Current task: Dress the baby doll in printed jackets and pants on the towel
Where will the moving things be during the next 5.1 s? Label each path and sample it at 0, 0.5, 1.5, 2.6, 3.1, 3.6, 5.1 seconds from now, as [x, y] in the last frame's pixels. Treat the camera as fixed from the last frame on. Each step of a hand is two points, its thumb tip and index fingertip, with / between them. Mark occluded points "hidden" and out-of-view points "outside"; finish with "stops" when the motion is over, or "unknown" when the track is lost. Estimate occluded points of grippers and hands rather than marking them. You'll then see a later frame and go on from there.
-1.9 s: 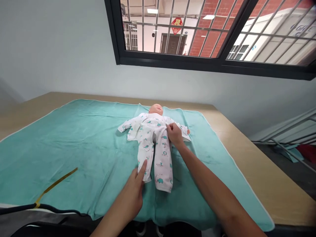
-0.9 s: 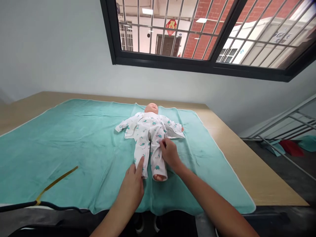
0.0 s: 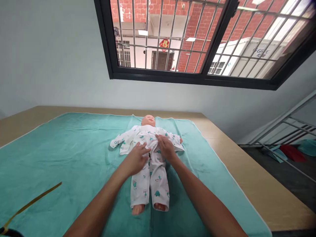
left hand: [147, 152]/[150, 145] [135, 134]/[135, 130] [142, 134]/[141, 131] unknown
right hand: [159, 138]/[157, 135] [165, 136]/[165, 134] [150, 134]/[148, 131] [152, 126]/[151, 128] [151, 124]/[150, 129] [148, 126]/[148, 129] [152, 132]/[150, 135]

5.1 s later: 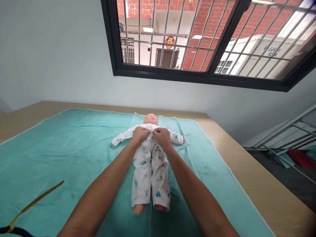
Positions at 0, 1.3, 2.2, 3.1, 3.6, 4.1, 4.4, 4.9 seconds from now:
left hand: [151, 131]/[150, 135] [150, 132]/[150, 134] [145, 138]/[145, 131] [142, 140]/[142, 138] [151, 139]/[151, 141] [152, 139]/[151, 140] [151, 139]/[152, 138] [149, 140]/[150, 131]
right hand: [154, 131]/[153, 134] [151, 132]/[149, 132] [152, 140]/[153, 135] [155, 140]/[154, 142] [153, 137]/[151, 138] unknown

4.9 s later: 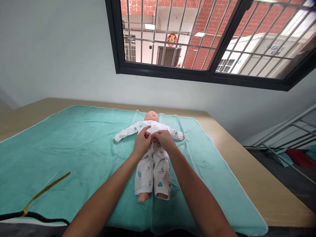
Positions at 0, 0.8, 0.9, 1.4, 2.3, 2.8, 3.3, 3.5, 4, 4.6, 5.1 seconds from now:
white printed baby pants: [153, 167] [151, 165] [151, 169] [151, 174] stops
left hand: [151, 135]/[152, 126] [146, 176]/[138, 154] [145, 178]/[137, 155] [150, 155]/[147, 141] [149, 150]/[155, 143] [127, 137]/[123, 131] [130, 133]/[132, 127] [129, 133]/[132, 127] [142, 127]/[142, 120] [130, 147]/[128, 138] [122, 190]/[126, 173]
right hand: [153, 134]/[153, 137] [158, 166]/[164, 153] [157, 171]/[163, 155] [164, 149]/[162, 149] [169, 154]/[163, 144] [146, 134]/[146, 124] [133, 135]/[132, 130] [142, 126]/[141, 119] [168, 132]/[166, 125] [189, 148]/[192, 141] [195, 170]/[195, 156]

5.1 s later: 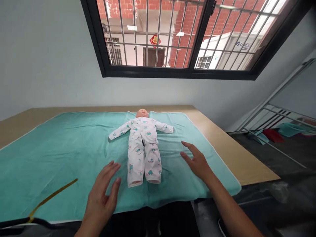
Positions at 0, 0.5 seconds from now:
left hand: [119, 177]/[121, 163] [125, 202]/[137, 186]
right hand: [180, 154]/[180, 143] [175, 188]/[171, 173]

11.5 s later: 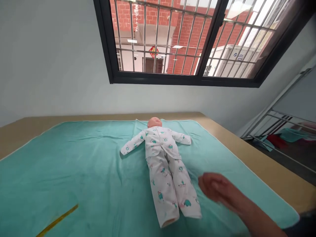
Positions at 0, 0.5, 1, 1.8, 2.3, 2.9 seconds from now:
right hand: [210, 180]/[214, 194] [191, 168]/[198, 175] [194, 172]/[197, 177] [155, 128]/[157, 130] [161, 127]/[163, 129] [157, 126]/[162, 128]

